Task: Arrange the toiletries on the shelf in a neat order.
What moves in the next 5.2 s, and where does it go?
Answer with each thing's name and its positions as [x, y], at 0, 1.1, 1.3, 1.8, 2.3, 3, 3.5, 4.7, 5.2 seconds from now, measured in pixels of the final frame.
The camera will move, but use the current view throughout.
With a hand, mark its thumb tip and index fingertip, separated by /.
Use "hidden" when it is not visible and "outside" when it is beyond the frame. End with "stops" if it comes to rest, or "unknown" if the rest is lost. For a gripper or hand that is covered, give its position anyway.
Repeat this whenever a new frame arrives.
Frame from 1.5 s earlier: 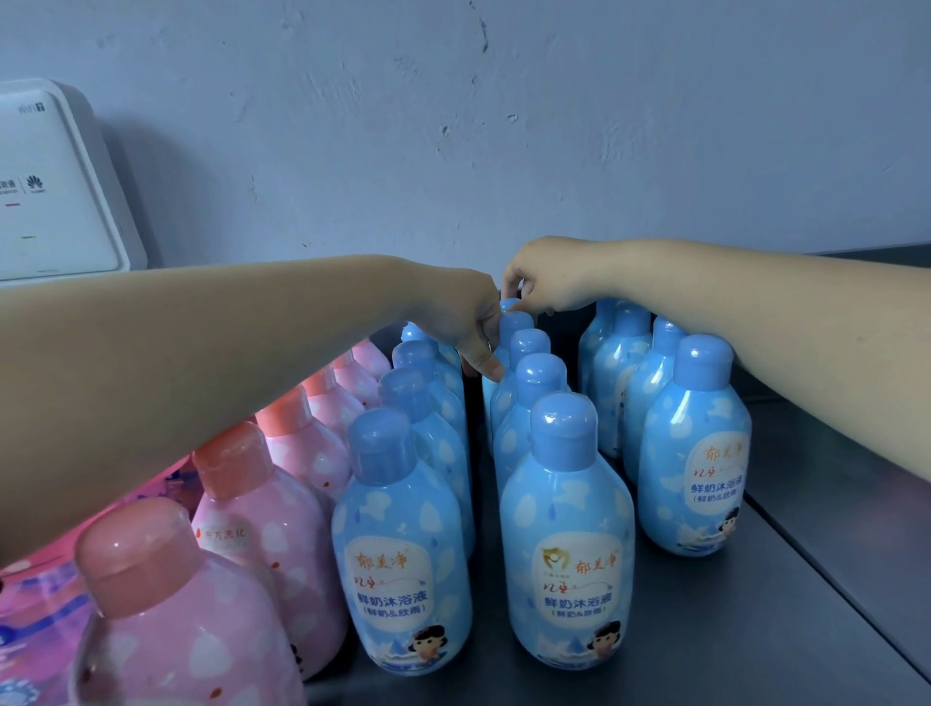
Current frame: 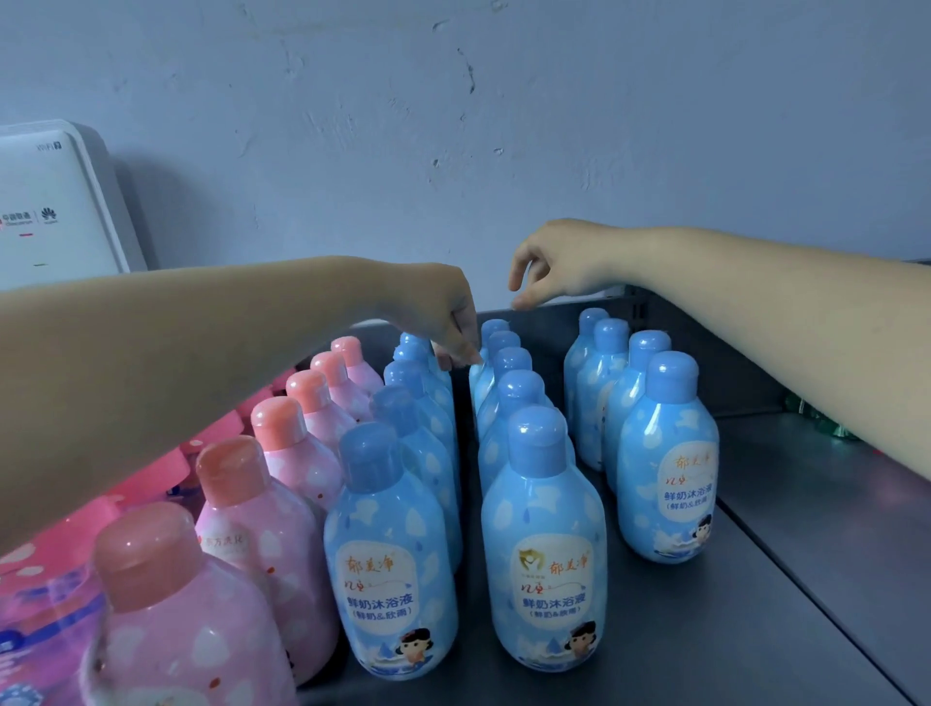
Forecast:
blue body wash bottle: [624, 408] [624, 408] [624, 408] [624, 408] [624, 408] [624, 408] [598, 391] [629, 442] [629, 442]
blue body wash bottle: [579, 367] [572, 359] [570, 362] [569, 362] [580, 385] [580, 385] [580, 385] hidden hidden
left hand: [476, 364]/[467, 363] [578, 327]/[576, 328] [573, 335]/[570, 338] [574, 333]/[568, 335] [588, 367]/[584, 360] [589, 380]/[567, 374] [612, 388]/[592, 385] [661, 429]/[624, 423] [652, 439]/[607, 422]
right hand: [505, 306]/[510, 294] [615, 350]/[608, 350] [610, 350]/[605, 351] [606, 349]/[599, 349] [641, 352]/[618, 341] [633, 368]/[630, 373] [679, 397]/[678, 392] [709, 439]/[676, 416] [678, 449]/[667, 426]

